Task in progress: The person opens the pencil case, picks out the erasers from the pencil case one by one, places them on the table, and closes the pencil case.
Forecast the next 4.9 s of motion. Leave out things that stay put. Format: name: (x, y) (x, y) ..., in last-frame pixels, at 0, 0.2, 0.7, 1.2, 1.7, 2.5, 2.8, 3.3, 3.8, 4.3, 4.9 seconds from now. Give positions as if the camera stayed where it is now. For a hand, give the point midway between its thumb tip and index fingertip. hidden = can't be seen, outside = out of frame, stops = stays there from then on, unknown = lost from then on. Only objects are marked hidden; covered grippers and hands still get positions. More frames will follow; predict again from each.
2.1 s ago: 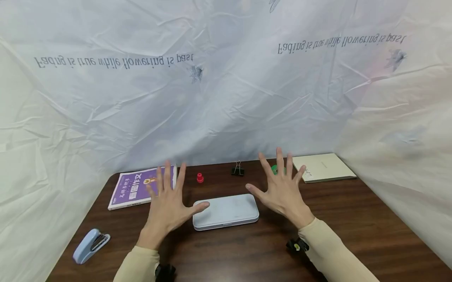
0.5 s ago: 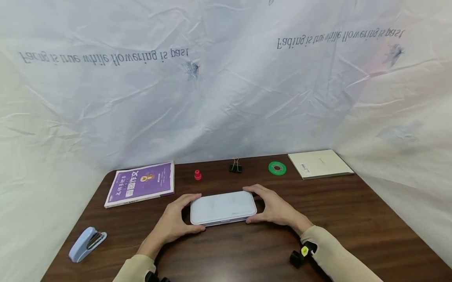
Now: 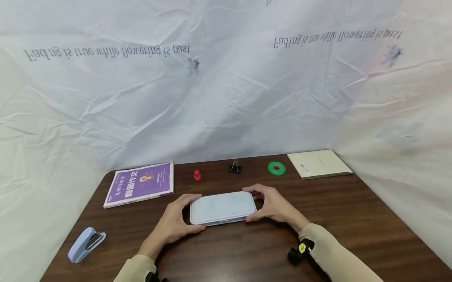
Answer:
pink eraser: hidden hidden (244, 208) (244, 208) (244, 208) (244, 208) (244, 208) (244, 208) (244, 208) (246, 203) (276, 186)
right hand: (246, 205) (246, 202) (247, 192) (250, 186) (249, 187) (258, 173) (250, 191) (243, 208) (242, 211) (247, 206) (279, 188)

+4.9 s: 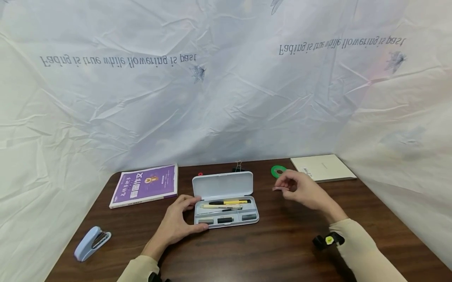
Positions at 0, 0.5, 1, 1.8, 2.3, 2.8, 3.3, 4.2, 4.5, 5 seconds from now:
pink eraser: (280, 189) (304, 191) (304, 197) stops
blue eraser: (249, 217) (249, 217) (249, 217) (249, 217) (249, 217) (249, 217) (249, 217) (245, 216) (253, 205) (278, 190)
right hand: (283, 192) (307, 193) (305, 200) (298, 182) (277, 181) (250, 203) (245, 219) (245, 217) (253, 205) (280, 192)

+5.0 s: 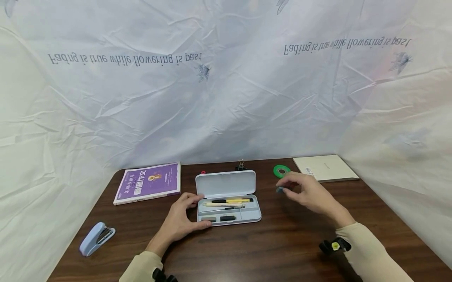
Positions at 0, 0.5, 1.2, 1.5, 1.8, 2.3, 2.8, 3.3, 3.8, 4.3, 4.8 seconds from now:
blue eraser: (281, 190) (303, 195) (314, 209) stops
black eraser: (227, 218) (227, 218) (227, 218) (227, 218) (227, 218) (227, 218) (227, 218) (227, 218) (227, 218) (224, 218) (237, 204)
right hand: (283, 191) (305, 194) (312, 212) (312, 214) (311, 213) (293, 193) (250, 186) (230, 205) (223, 220) (223, 221) (234, 205)

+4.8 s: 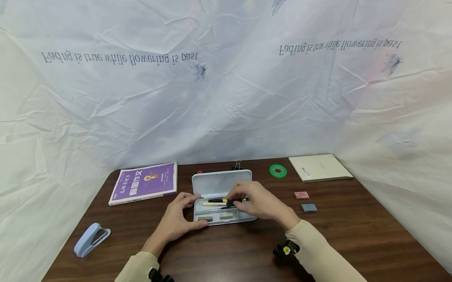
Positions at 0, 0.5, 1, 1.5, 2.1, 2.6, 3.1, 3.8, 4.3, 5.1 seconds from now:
black eraser: (233, 203) (266, 181) (275, 185) (275, 194) (276, 198) stops
right hand: (231, 204) (266, 182) (277, 187) (276, 194) (277, 199) (269, 185) (245, 189) (226, 213) (224, 218) (228, 210)

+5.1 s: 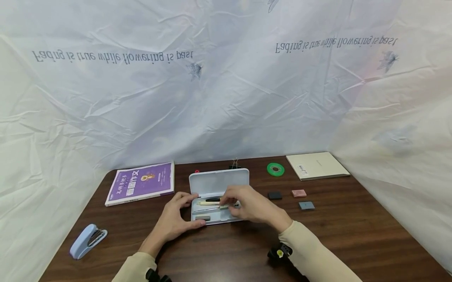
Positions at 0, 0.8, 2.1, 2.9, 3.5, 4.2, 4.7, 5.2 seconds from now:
pale cream eraser: (225, 207) (269, 189) (279, 207) stops
right hand: (225, 209) (273, 192) (281, 211) (276, 199) (240, 191) (207, 208) (201, 221) (201, 220)

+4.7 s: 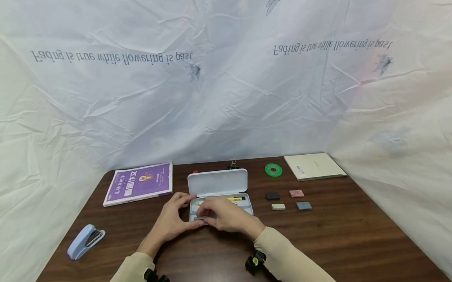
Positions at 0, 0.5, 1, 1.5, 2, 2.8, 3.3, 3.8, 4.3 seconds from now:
gray eraser: (200, 219) (200, 218) (209, 202) (228, 185) (268, 181) (301, 190) (310, 209) (310, 216) (310, 221)
right hand: (200, 221) (200, 220) (210, 202) (230, 186) (271, 183) (306, 191) (315, 213) (314, 220) (314, 221)

